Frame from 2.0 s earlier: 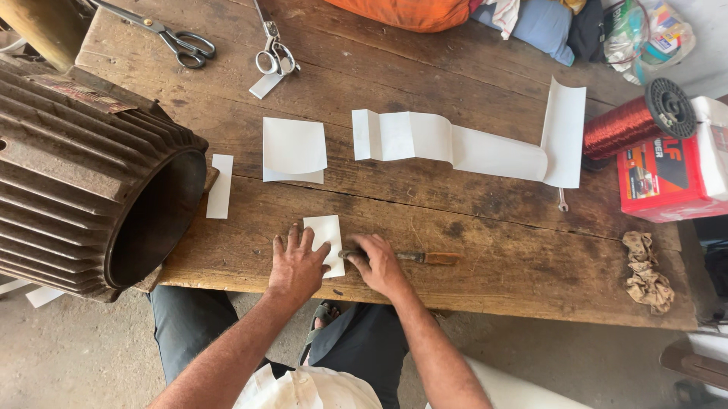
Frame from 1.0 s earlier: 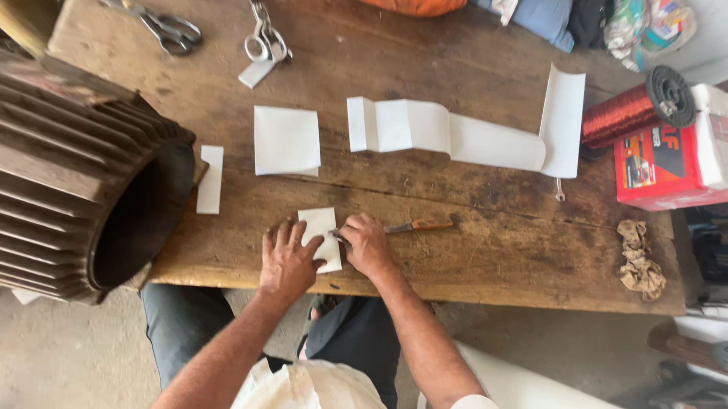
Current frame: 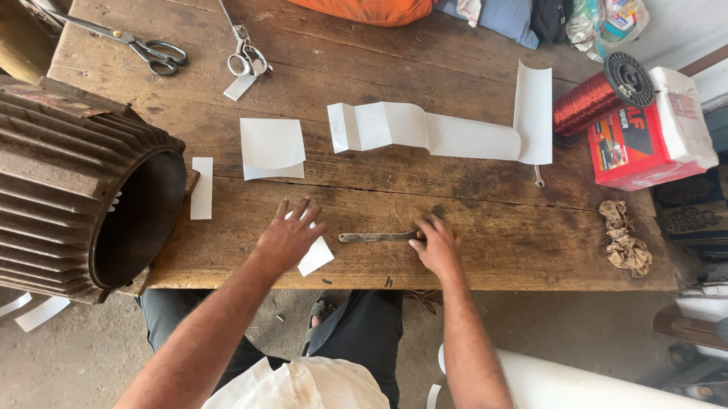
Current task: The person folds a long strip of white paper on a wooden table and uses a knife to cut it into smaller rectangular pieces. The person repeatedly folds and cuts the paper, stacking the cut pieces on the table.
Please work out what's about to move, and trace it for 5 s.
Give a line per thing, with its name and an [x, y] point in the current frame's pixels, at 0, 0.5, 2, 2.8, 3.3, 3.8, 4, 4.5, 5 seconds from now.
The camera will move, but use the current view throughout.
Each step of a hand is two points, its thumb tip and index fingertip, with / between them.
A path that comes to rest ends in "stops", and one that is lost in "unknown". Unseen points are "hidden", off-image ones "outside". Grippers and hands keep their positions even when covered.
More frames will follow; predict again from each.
knife with wooden handle: [394, 236] [400, 224] [363, 289] [267, 313] [377, 301] [397, 204] [367, 206] [411, 189] [450, 193]
small white paper rectangle: [308, 244] [297, 242] [304, 264] [304, 262] [305, 268] [360, 242] [365, 242] [405, 222] [434, 210]
small white paper rectangle: hidden hidden hidden hidden hidden hidden [383, 234] [394, 230] [411, 226]
left hand: [298, 240]/[327, 221] [286, 258]/[288, 243] [316, 275]/[331, 261] [316, 276]/[335, 257] [314, 298]/[334, 258] [384, 271]/[375, 236] [356, 266]/[348, 220] [386, 266]/[397, 218] [284, 176]/[284, 142]
right hand: [412, 247]/[417, 221] [418, 248]/[428, 237] [368, 296]/[376, 297] [269, 314]/[282, 316] [392, 313]/[393, 314] [379, 248]/[396, 251] [361, 252]/[386, 246] [397, 230]/[427, 217] [429, 232]/[447, 228]

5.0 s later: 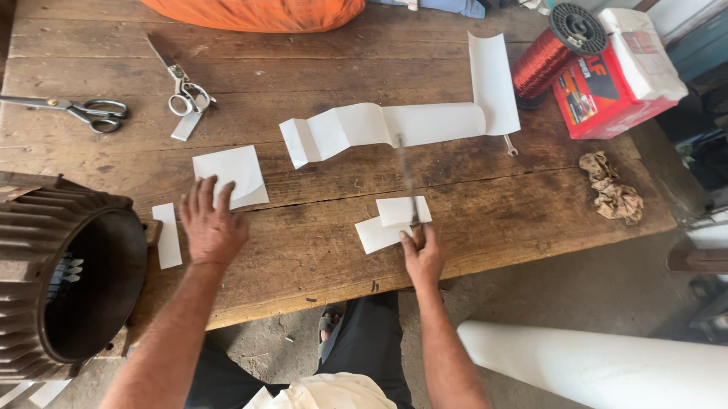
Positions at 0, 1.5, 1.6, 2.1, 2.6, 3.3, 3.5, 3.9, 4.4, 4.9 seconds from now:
knife with wooden handle: [411, 193] [380, 219] stops
folded square white paper sheet: [230, 180] [291, 273] [290, 269] [285, 267] stops
left hand: [240, 212]/[231, 180] [280, 288]/[279, 271] [281, 296]/[281, 276] [279, 293]/[282, 277] [263, 289]/[256, 263] [265, 296]/[257, 265] stops
right hand: [400, 235]/[418, 228] [316, 257]/[313, 252] [315, 253]/[315, 247] [293, 267]/[292, 254] [271, 267]/[273, 253] stops

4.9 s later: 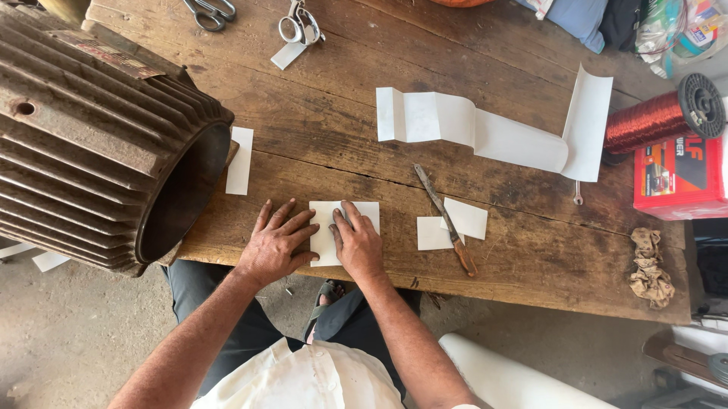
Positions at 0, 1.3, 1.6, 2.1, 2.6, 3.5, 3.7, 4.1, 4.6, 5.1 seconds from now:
knife with wooden handle: [445, 218] [445, 218] [445, 218] [445, 218] [436, 208] [409, 241] [407, 224] [409, 217] [409, 258] [438, 201]
small white paper rectangle: [465, 218] [465, 218] [465, 218] [465, 218] [465, 218] [465, 218] [472, 213] [479, 201] [515, 206] [515, 206]
small white paper rectangle: [440, 233] [440, 233] [440, 233] [440, 233] [440, 233] [440, 233] [442, 224] [442, 219] [452, 220] [452, 220]
folded square white paper sheet: [344, 233] [343, 233] [344, 232] [344, 235] [345, 234] [345, 231] [344, 231] [345, 231] [344, 235] [348, 268]
left hand: [317, 260]/[316, 227] [314, 259]/[316, 226] [314, 258]/[317, 227] [318, 261]/[325, 228] [316, 256]/[328, 230] [333, 254]/[331, 225] [334, 255]/[331, 227] [334, 253]/[331, 223] [333, 258]/[330, 226] [322, 290]/[328, 275]
right hand: [333, 229]/[337, 213] [332, 228]/[337, 213] [332, 227]/[338, 212] [336, 245]/[339, 238] [424, 188]/[432, 182] [353, 253]/[354, 243] [352, 219]/[353, 215] [355, 219]/[350, 210] [359, 282]/[351, 282] [381, 223]/[382, 211]

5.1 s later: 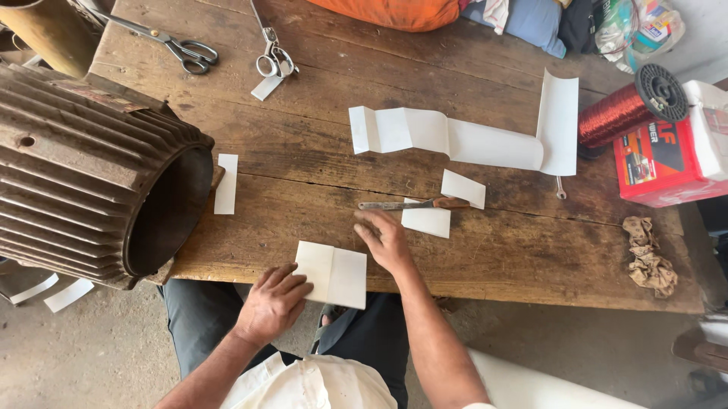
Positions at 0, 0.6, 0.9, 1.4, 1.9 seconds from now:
folded square white paper sheet: [330, 274] [332, 228] [324, 225] [318, 235] [320, 233]
left hand: [306, 298]/[310, 282] [315, 258]/[319, 233] [324, 266]/[321, 247] [319, 264]/[317, 251] [315, 253]/[312, 228]
right hand: [358, 227]/[358, 215] [351, 238]/[354, 234] [357, 216]/[350, 214] [319, 231]/[327, 219] [322, 223]/[327, 214]

